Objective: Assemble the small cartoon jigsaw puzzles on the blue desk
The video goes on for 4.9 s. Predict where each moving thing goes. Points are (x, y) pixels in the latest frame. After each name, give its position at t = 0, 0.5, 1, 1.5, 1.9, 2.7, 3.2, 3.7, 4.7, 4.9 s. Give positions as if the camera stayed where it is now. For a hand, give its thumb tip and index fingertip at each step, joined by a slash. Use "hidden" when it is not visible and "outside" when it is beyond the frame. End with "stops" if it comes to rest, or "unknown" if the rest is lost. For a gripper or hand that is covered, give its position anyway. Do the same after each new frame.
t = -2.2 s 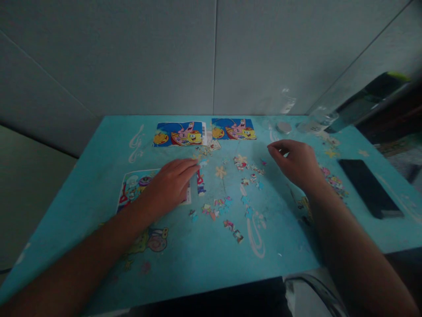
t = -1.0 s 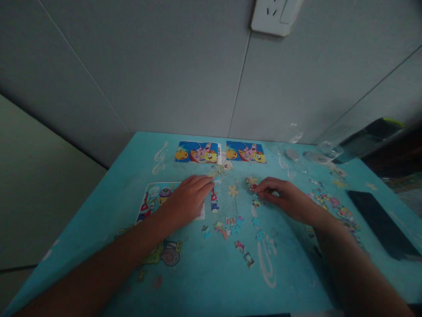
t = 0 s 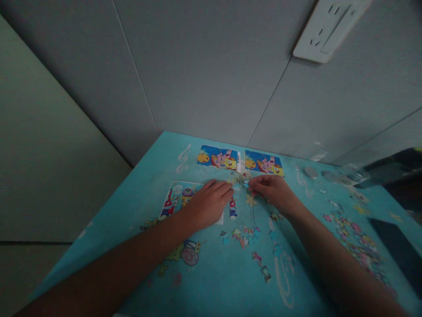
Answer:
right hand: (250, 183)/(249, 187) (248, 186)/(246, 184) (251, 184)/(243, 182) (248, 185)/(242, 180) (246, 185)/(241, 183) (266, 178)/(263, 175) (257, 192)/(256, 188) (267, 187)/(263, 183) (306, 179)/(301, 178) (302, 183)/(297, 181)

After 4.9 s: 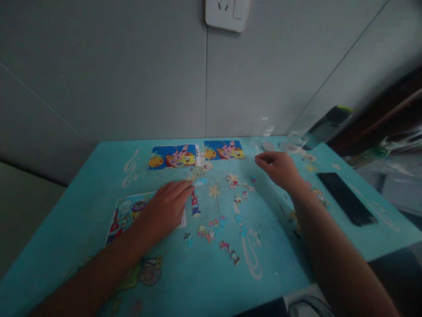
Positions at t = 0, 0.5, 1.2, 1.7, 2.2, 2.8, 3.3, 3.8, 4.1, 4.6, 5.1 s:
right hand: (258, 161)/(255, 160) (247, 172)/(245, 176) (221, 203)/(218, 205) (216, 207)/(213, 211) (215, 206)/(212, 211) (240, 168)/(237, 167) (265, 163)/(260, 162) (260, 167)/(255, 160) (258, 168)/(252, 165) (254, 173)/(249, 170) (252, 175)/(247, 173)

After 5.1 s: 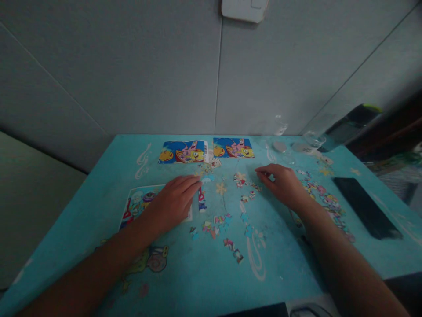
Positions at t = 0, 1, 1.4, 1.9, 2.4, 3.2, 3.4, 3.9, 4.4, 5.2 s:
right hand: (261, 174)/(255, 172) (260, 176)/(255, 174) (259, 177)/(254, 174) (259, 177)/(254, 174) (259, 177)/(254, 174) (283, 160)/(277, 156) (286, 161)/(277, 159) (282, 164)/(274, 160) (281, 164)/(272, 161) (268, 177)/(265, 178)

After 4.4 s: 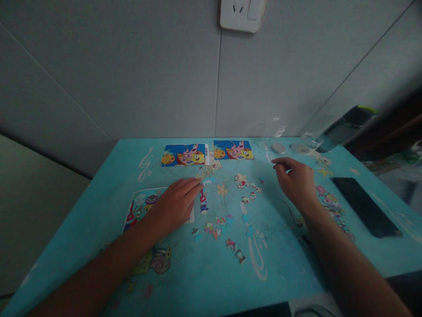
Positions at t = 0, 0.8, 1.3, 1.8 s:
right hand: (280, 165)/(272, 162) (268, 178)/(266, 179) (265, 180)/(263, 179) (264, 179)/(262, 179)

